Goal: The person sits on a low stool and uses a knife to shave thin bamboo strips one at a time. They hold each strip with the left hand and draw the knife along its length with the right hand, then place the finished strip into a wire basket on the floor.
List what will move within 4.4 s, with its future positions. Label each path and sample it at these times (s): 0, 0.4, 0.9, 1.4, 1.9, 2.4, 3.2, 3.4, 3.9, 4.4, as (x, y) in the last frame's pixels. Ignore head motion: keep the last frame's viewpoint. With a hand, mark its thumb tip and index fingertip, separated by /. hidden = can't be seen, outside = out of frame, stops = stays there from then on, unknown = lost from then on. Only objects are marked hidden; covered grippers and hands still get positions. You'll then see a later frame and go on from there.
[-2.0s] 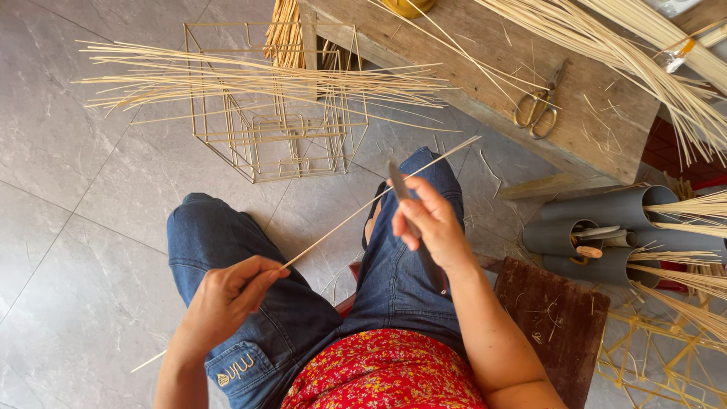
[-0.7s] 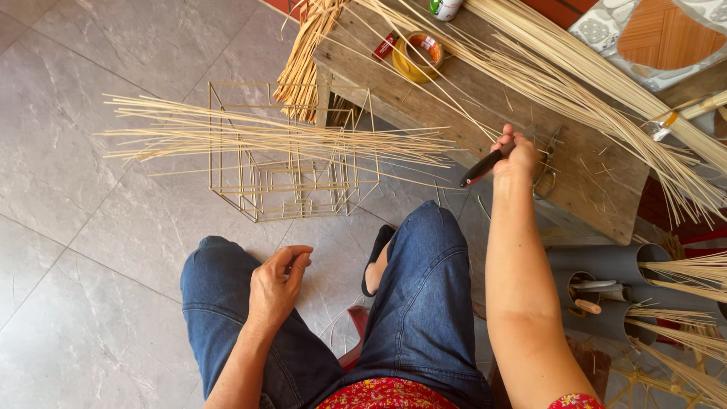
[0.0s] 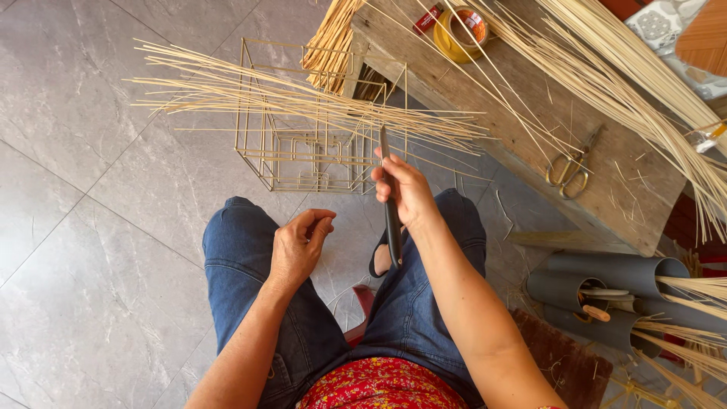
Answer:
black-handled knife: (391, 199) (385, 194) (383, 187) (397, 199) (427, 195) (411, 192) (438, 198) (424, 212) (405, 233) (453, 215)
thin bamboo strip: hidden hidden hidden hidden (396, 126) (406, 141) (378, 191) (377, 198) (331, 240) (316, 230)
left hand: (330, 220)/(331, 215) (324, 221)/(325, 214) (326, 196)/(328, 189) (347, 140)/(350, 121) (347, 126)/(352, 116) (352, 183)/(355, 179) (332, 221)/(334, 209) (354, 223)/(357, 203) (332, 247)/(340, 246) (283, 252)/(289, 244)
right hand: (388, 159)/(377, 152) (384, 156)/(378, 140) (383, 149)/(378, 132) (396, 159)/(392, 139) (428, 161)/(424, 135) (410, 165)/(398, 139) (441, 179)/(429, 151) (424, 197)/(408, 168) (403, 214)/(385, 194) (454, 192)/(444, 160)

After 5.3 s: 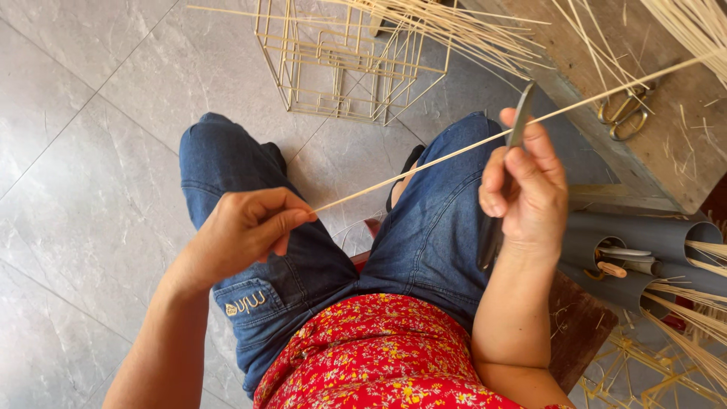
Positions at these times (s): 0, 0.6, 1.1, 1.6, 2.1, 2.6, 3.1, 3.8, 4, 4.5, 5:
black-handled knife: (507, 176) (420, 215) (415, 222) (411, 235) (453, 215) (415, 234) (434, 224) (470, 206) (480, 203) (506, 190) (542, 225)
thin bamboo strip: (420, 168) (418, 164) (450, 169) (447, 184) (428, 202) (439, 191) (414, 208) (397, 230) (382, 239) (364, 247) (347, 208)
left hand: (306, 215)/(311, 221) (387, 203)/(385, 184) (370, 216)/(376, 212) (359, 242)/(362, 235) (340, 261)/(345, 253) (370, 235)/(374, 227) (358, 257)/(362, 246) (344, 271)/(345, 261) (337, 274)/(339, 264) (322, 273)/(327, 264) (326, 230)/(338, 220)
right hand: (516, 151)/(506, 115) (418, 190)/(398, 162) (409, 203)/(385, 187) (408, 216)/(385, 209) (448, 199)/(425, 193) (414, 216)/(391, 207) (431, 204)/(409, 203) (473, 185)/(450, 187) (482, 181)/(458, 182) (526, 164)/(507, 161) (544, 191)/(542, 172)

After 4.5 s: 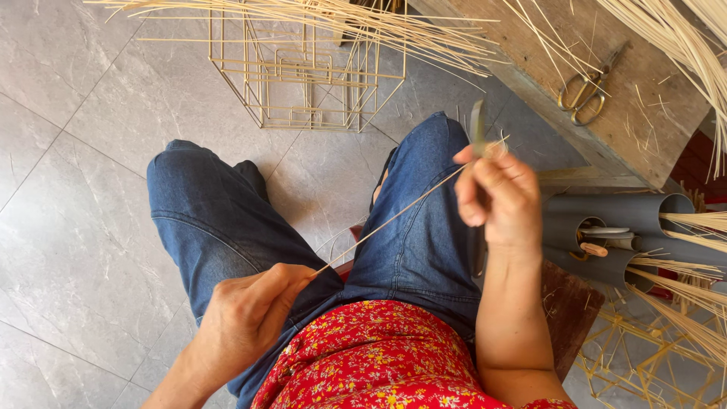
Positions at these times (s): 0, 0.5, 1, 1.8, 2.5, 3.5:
black-handled knife: (477, 185) (522, 215) (457, 233) (508, 198) (403, 238) (468, 198)
thin bamboo strip: (340, 257) (320, 219) (364, 199) (342, 229) (341, 216) (320, 251)
left hand: (299, 287)/(303, 277) (301, 243)/(313, 232) (343, 224)/(351, 221) (312, 247)/(322, 247) (319, 234)/(331, 216) (296, 274)/(310, 271)
right hand: (493, 158)/(474, 157) (520, 181)/(518, 163) (452, 211)/(441, 176) (517, 160)/(508, 134) (388, 209)/(369, 186) (465, 161)/(458, 136)

